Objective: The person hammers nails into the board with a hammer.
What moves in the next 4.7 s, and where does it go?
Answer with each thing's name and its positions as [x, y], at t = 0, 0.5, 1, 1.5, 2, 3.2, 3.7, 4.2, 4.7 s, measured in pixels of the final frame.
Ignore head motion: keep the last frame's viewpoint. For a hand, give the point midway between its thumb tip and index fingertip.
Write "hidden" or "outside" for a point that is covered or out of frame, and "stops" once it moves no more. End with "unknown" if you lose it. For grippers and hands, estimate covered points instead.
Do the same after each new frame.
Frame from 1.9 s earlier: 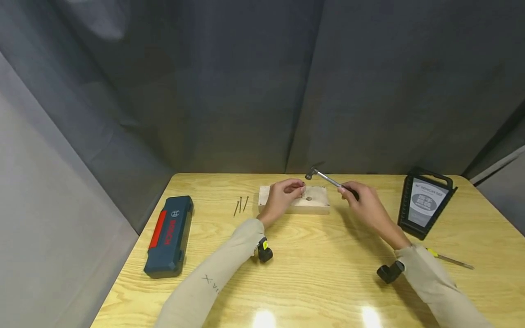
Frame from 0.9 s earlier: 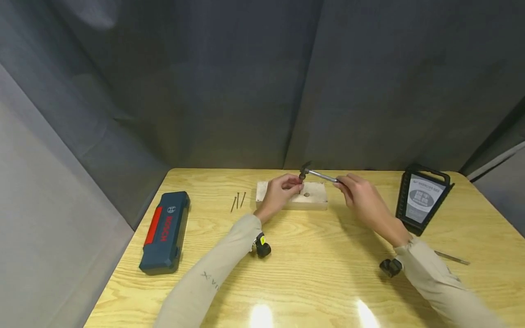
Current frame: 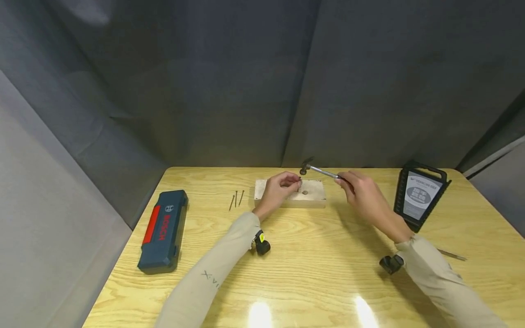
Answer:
small claw hammer: [328, 174] [326, 175] [327, 178] [328, 172] [326, 177] [333, 161] [326, 175] [326, 175] [328, 179]

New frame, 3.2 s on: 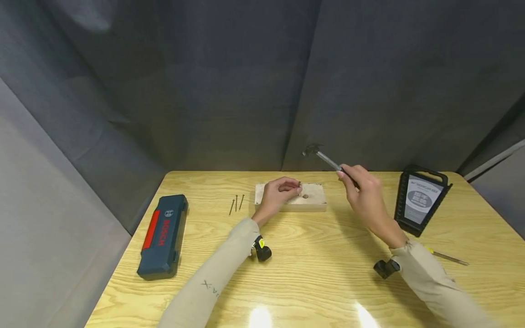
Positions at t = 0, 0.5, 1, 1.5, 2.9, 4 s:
small claw hammer: [333, 165] [326, 179] [326, 179] [329, 183] [337, 179] hidden
left hand: [307, 186] [307, 187] [307, 187] [306, 187] [242, 196] unknown
right hand: [342, 175] [339, 183] [339, 182] [345, 185] [346, 189] unknown

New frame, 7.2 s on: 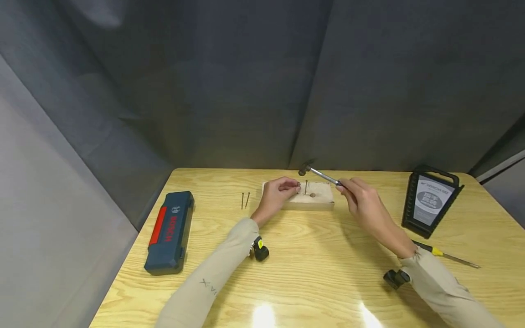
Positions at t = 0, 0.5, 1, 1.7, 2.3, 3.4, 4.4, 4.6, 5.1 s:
small claw hammer: [327, 178] [322, 184] [323, 186] [324, 183] [323, 184] hidden [339, 174] [337, 180] [329, 183]

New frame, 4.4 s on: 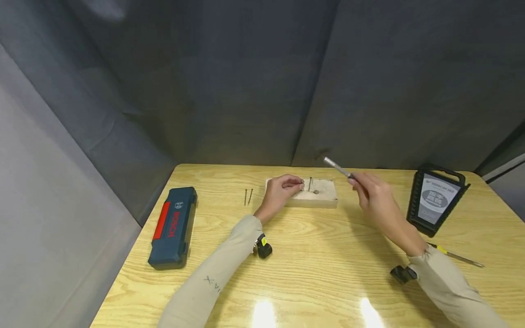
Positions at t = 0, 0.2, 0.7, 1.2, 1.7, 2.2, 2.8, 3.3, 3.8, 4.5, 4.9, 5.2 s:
small claw hammer: [343, 171] [341, 178] [333, 181] [327, 183] [356, 172] [354, 173] [348, 173] [350, 174] [347, 176] [345, 178] [343, 178] [338, 177]
metal nail: [245, 197] [245, 197] [245, 197] [245, 197] [245, 197] [245, 197] [245, 198] [244, 196] [259, 176] [291, 181] stops
left hand: [310, 184] [310, 184] [309, 184] [309, 184] [309, 183] [272, 172] [254, 193] [251, 193] [271, 173] [299, 177] stops
right hand: [355, 180] [356, 186] [348, 187] [342, 187] [352, 181] [352, 185] [355, 187] [358, 189] [355, 190] [353, 193] [351, 193] [347, 191]

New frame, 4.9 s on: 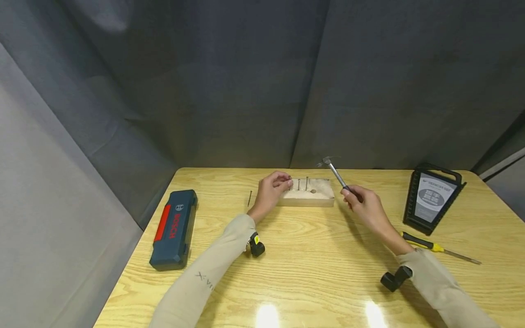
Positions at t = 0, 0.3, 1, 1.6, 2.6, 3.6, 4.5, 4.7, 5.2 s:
small claw hammer: [340, 179] [335, 177] [318, 167] [316, 179] [318, 175] [325, 171] [316, 176] [323, 165] [318, 175]
right hand: [347, 193] [343, 191] [331, 176] [330, 186] [331, 183] [337, 182] [332, 181] [336, 175] [334, 181]

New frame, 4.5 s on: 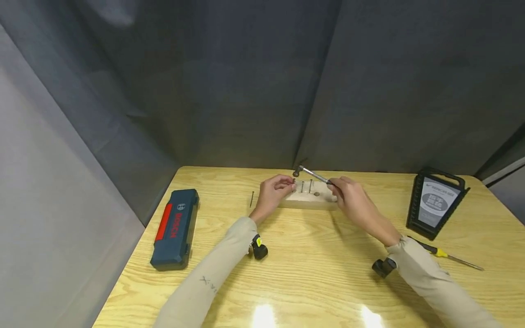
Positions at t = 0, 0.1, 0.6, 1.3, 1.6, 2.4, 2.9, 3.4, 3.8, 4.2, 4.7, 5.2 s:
small claw hammer: [320, 178] [327, 167] [322, 177] [323, 167] [322, 179] [321, 173] [319, 175] [321, 177] [328, 173] [320, 177] stops

